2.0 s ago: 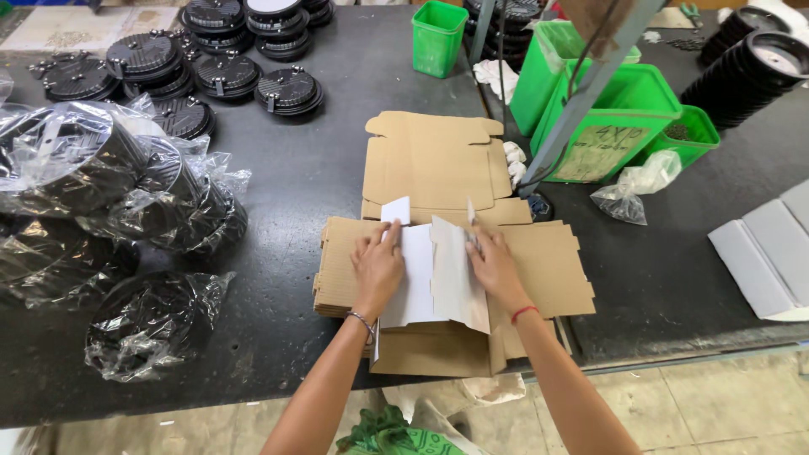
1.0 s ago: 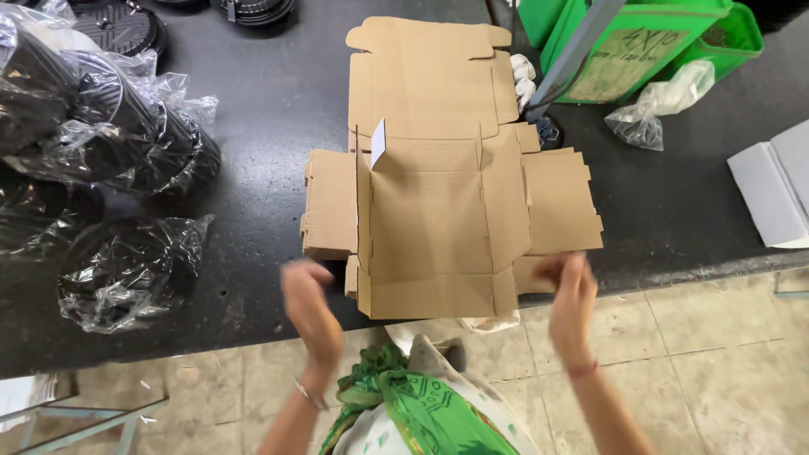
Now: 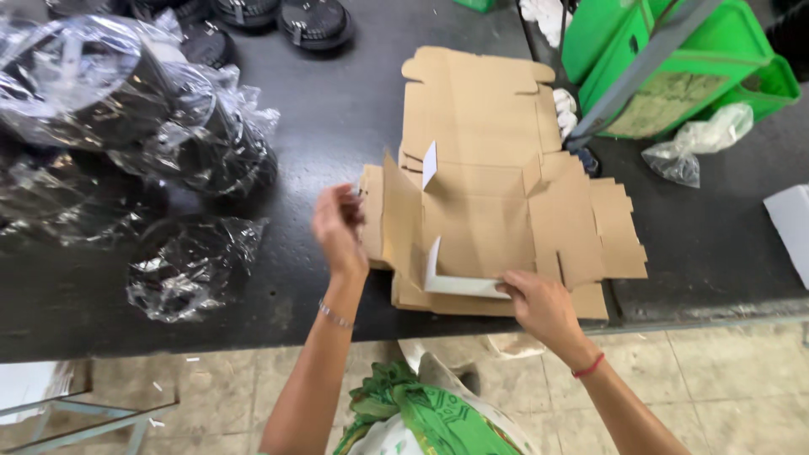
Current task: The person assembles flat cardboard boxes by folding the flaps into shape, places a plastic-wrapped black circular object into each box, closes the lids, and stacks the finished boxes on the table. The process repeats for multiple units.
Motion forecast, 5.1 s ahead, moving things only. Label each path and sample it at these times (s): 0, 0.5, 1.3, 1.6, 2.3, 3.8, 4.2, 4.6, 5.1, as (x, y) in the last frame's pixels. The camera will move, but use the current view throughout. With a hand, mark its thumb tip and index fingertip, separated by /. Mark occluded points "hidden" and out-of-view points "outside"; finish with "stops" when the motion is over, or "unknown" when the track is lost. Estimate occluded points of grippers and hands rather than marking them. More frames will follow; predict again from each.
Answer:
white and brown cardboard box: (478, 227) (479, 226) (479, 231) (476, 229) (460, 231) (481, 226) (474, 238) (443, 228) (466, 246)
left hand: (335, 187)/(359, 183) (415, 143)/(434, 163) (424, 200)/(406, 172) (434, 213)/(411, 190) (388, 215)/(380, 198) (538, 286)/(531, 202) (537, 249)/(534, 227) (471, 241)/(476, 220) (531, 224)/(539, 227)
right hand: (513, 288)/(500, 279) (512, 295)/(498, 280) (458, 302)/(441, 285) (456, 303)/(467, 294) (436, 304)/(453, 288) (625, 224)/(599, 216) (559, 238)/(539, 225) (485, 257)/(523, 235) (511, 272)/(542, 251)

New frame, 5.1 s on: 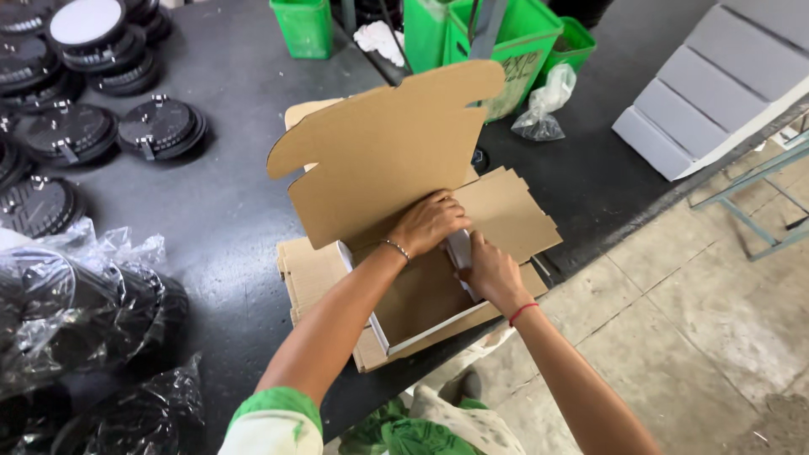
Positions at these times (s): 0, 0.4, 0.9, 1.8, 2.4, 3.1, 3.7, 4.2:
white and brown cardboard box: (411, 272) (418, 269) (406, 250) (405, 235) (405, 235) (384, 227) (389, 237) (386, 222)
plastic-wrapped black round fixture: (133, 423) (133, 423) (133, 423) (146, 426) (404, 237) (396, 241) stops
left hand: (455, 225)/(463, 225) (458, 219)/(461, 221) (450, 209)/(450, 208) (182, 442)/(174, 442) (452, 249)/(451, 241) (302, 178)/(261, 165) (315, 203)/(289, 156) (315, 139)/(302, 139)
right hand: (459, 274)/(475, 244) (475, 268)/(478, 239) (465, 247)/(462, 226) (364, 291)/(359, 281) (549, 235)/(547, 231) (415, 125)/(427, 105) (427, 158)/(410, 122) (401, 135)/(387, 106)

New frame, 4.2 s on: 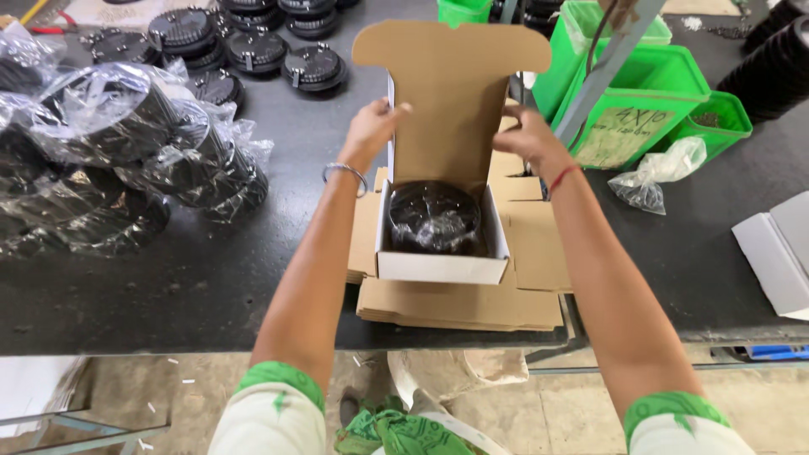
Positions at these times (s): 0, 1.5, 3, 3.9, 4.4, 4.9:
white and brown cardboard box: (442, 215) (446, 260) (450, 165) (453, 173) (454, 187) (429, 183)
left hand: (411, 112)/(403, 109) (391, 266)/(392, 239) (407, 88)/(383, 106) (402, 127)/(397, 109) (396, 166)/(397, 143) (393, 191)/(390, 125)
right hand: (488, 140)/(490, 111) (510, 259)/(503, 242) (532, 110)/(540, 123) (515, 168)/(524, 126) (512, 188)/(511, 169) (497, 197)/(500, 185)

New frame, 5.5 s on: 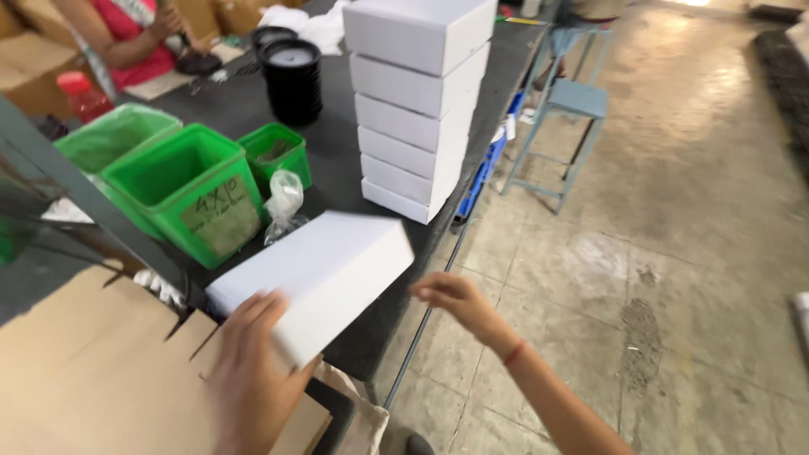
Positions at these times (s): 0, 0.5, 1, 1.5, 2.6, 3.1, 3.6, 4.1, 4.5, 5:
white and brown cardboard box: (316, 281) (355, 262) (369, 235) (391, 210) (382, 220) stops
white and brown cardboard box: (101, 392) (101, 392) (101, 392) (101, 392) (101, 392) outside outside outside outside outside
stack of flat cardboard blanks: (101, 398) (101, 398) (101, 398) (101, 398) (101, 398) outside outside outside stops
left hand: (309, 354)/(275, 308) (385, 331)/(333, 276) (395, 275)/(360, 233) (423, 244)/(387, 209) outside outside outside outside outside outside
right hand: (424, 293)/(415, 290) (458, 284)/(450, 287) (444, 282)/(437, 287) (455, 261)/(448, 263) (328, 330)/(324, 315) (302, 343)/(310, 319) (265, 396)/(277, 361) (245, 389)/(234, 367) (267, 403)/(246, 401) outside

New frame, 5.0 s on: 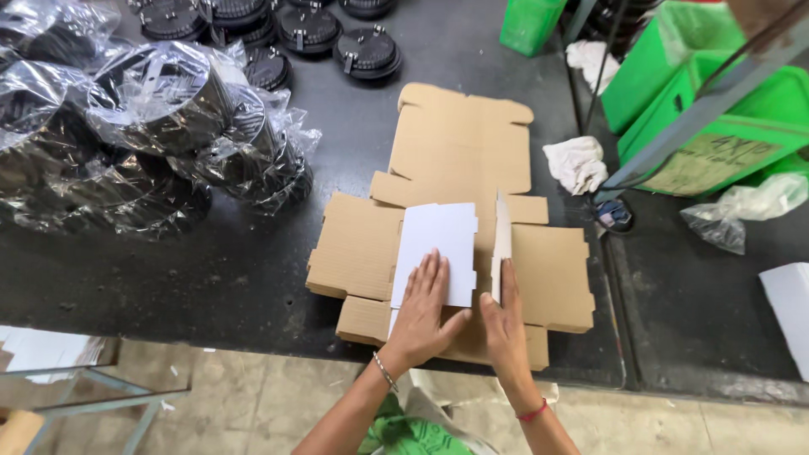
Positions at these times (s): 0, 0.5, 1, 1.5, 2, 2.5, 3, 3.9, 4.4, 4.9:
white and brown cardboard box: (449, 259) (453, 253) (458, 256) (454, 256) (451, 261) (451, 260) (449, 259) (459, 248) (460, 252) (468, 256)
left hand: (453, 306)/(434, 255) (413, 243)/(397, 225) (419, 217)/(400, 195) (434, 213)/(427, 213) (366, 181)/(384, 192) (411, 377)/(410, 336) (397, 330)/(399, 289) (390, 169)/(412, 189) (399, 203)/(399, 194) (428, 230)/(405, 202)
right hand: (487, 301)/(505, 267) (512, 262)/(502, 258) (510, 233)/(517, 223) (492, 224)/(493, 222) (566, 214)/(539, 229) (480, 382)/(482, 363) (458, 358)/(445, 327) (485, 326)/(472, 306) (437, 319)/(416, 296) (439, 322)/(443, 317)

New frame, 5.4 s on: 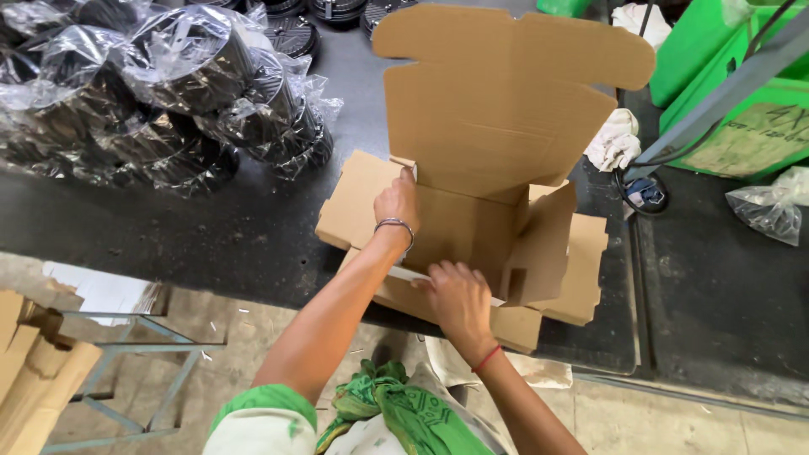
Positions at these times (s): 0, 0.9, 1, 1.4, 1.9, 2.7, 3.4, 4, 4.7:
white and brown cardboard box: (465, 227) (461, 224) (461, 224) (462, 218) (465, 218) (460, 227) (463, 228) (489, 220) (478, 219)
left hand: (408, 200)/(404, 178) (397, 232)/(396, 201) (404, 232)/(401, 193) (549, 287)/(540, 186) (549, 271)/(544, 206) (534, 203)/(544, 202) (543, 220)/(558, 202) (395, 260)/(393, 256) (234, 85)/(216, 67)
right hand: (417, 281)/(435, 281) (416, 281)/(434, 280) (424, 285)/(443, 283) (655, 226)/(626, 224) (579, 225)/(551, 224) (520, 260)/(554, 242) (540, 266)/(563, 236) (543, 257)/(570, 232) (541, 257)/(568, 231)

